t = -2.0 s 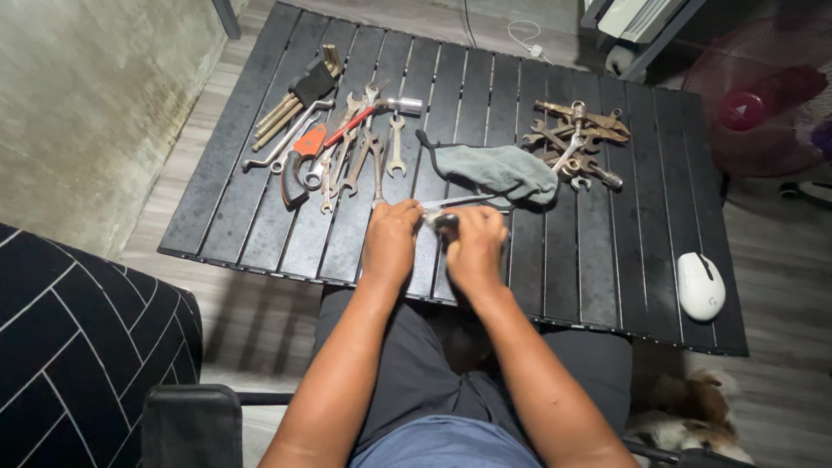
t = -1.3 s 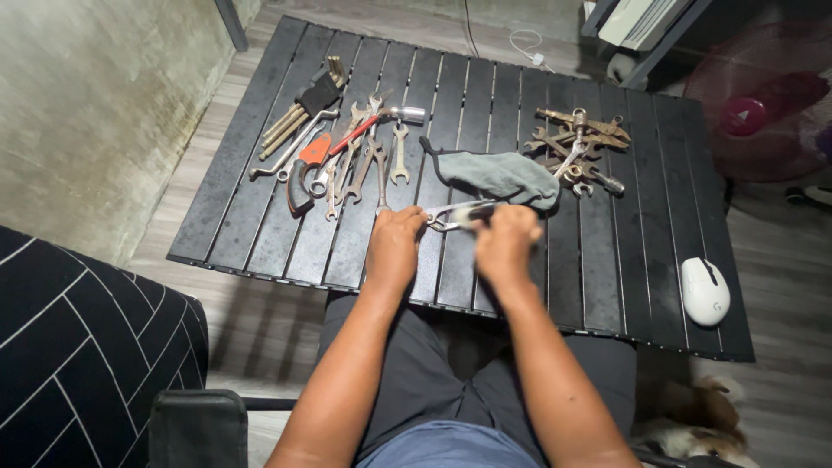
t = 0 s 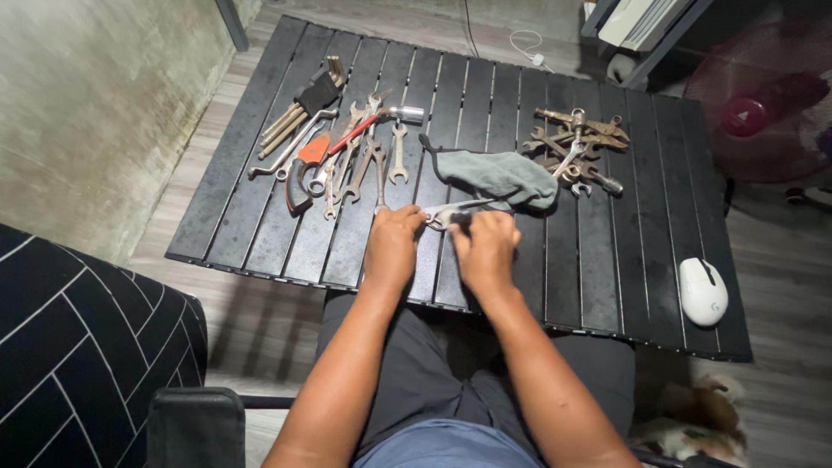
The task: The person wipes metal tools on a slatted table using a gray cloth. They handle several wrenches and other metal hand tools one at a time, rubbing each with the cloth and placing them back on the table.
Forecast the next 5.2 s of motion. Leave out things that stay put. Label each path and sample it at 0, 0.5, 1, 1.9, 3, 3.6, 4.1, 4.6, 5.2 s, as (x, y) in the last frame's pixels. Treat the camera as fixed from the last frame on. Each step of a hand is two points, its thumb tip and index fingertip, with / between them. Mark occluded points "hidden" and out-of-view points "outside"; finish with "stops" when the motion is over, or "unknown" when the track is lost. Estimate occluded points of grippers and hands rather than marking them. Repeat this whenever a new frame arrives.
small black-handled brush: (458, 218) (464, 217) (477, 211) (475, 210) (477, 213) (497, 205) (505, 208) (481, 217) (504, 208)
right hand: (452, 229)/(466, 225) (459, 230)/(475, 228) (469, 225)/(483, 222) (467, 223)/(481, 219) (470, 225)/(487, 228) (489, 217)/(503, 219) (493, 217)/(508, 218) (477, 227)/(491, 225) (494, 217)/(508, 217)

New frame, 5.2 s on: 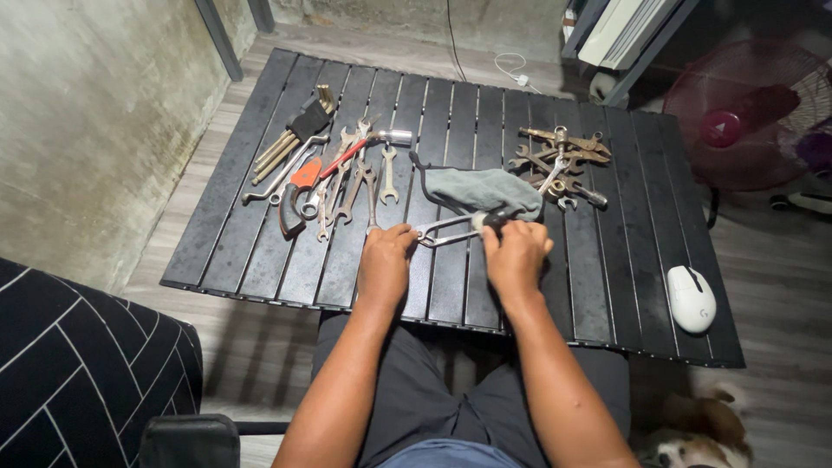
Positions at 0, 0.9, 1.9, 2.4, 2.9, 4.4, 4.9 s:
metal pliers: (442, 231) (435, 231) (425, 244) (430, 240) (431, 238) (444, 234) (442, 234)
small black-handled brush: (491, 221) (454, 235) (449, 234) (452, 222) (461, 218) (483, 230) (475, 229)
left hand: (410, 246)/(415, 233) (410, 246)/(416, 233) (413, 244)/(418, 234) (420, 240)/(418, 234) (434, 252)/(418, 231) stops
right hand: (482, 230)/(496, 229) (448, 246)/(462, 240) (442, 244)/(451, 234) (447, 235)/(465, 235) (453, 227)/(472, 234) (483, 237)/(497, 235) (473, 240)/(487, 238)

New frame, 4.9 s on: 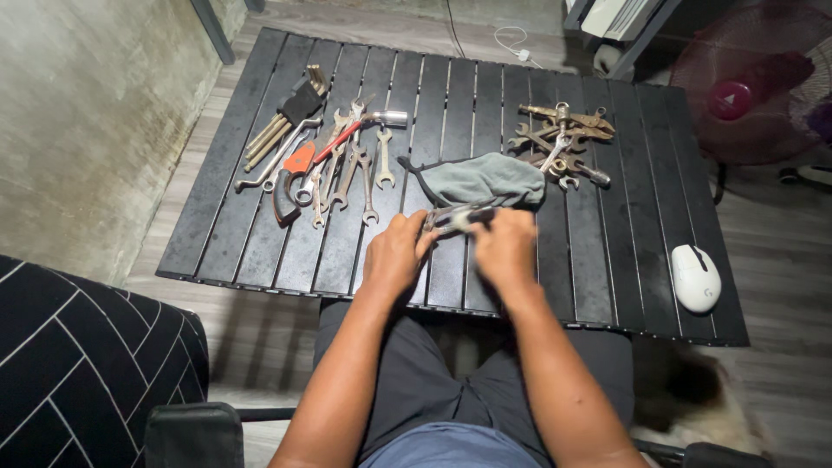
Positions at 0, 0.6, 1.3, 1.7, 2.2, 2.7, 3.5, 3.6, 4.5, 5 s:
metal pliers: (445, 221) (451, 220) (441, 221) (445, 222) (445, 215) (430, 232) stops
small black-handled brush: (478, 216) (498, 209) (455, 227) (474, 218) (447, 226) (451, 216) (439, 226) stops
left hand: (437, 234)/(424, 214) (436, 241)/(428, 209) (436, 241)/(427, 212) (437, 241)/(427, 213) (433, 240)/(425, 208) (430, 245)/(410, 203) stops
right hand: (477, 227)/(491, 224) (500, 219)/(504, 209) (452, 237)/(456, 227) (467, 228)/(484, 229) (445, 237)/(451, 226) (456, 224)/(448, 213) (450, 237)/(439, 221) (455, 231)/(439, 217) (443, 232)/(436, 220) (446, 235)/(438, 221)

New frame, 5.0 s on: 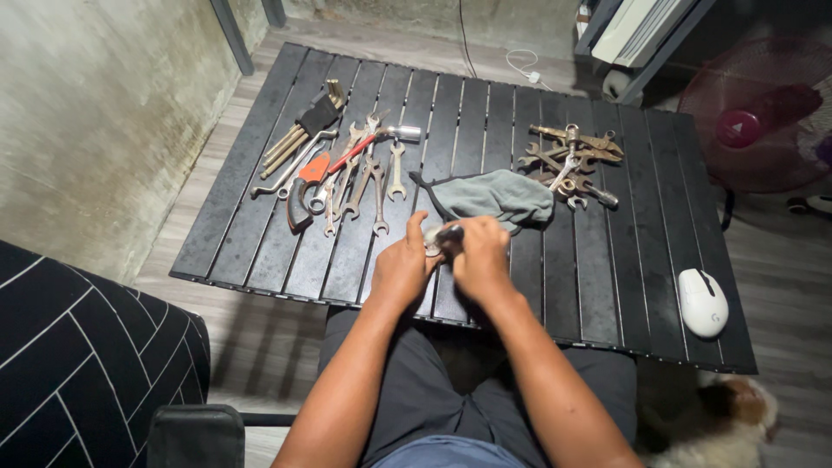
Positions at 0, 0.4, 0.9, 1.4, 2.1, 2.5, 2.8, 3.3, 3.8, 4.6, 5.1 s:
right hand: (454, 246)/(446, 232) (442, 259)/(437, 245) (465, 235)/(465, 223) (452, 242)/(457, 229) (457, 248)/(454, 227) (437, 260)/(435, 243) (446, 255)/(442, 236) (455, 239)/(458, 229) (440, 249)/(447, 237) (441, 245)/(453, 237) (440, 243)/(455, 235)

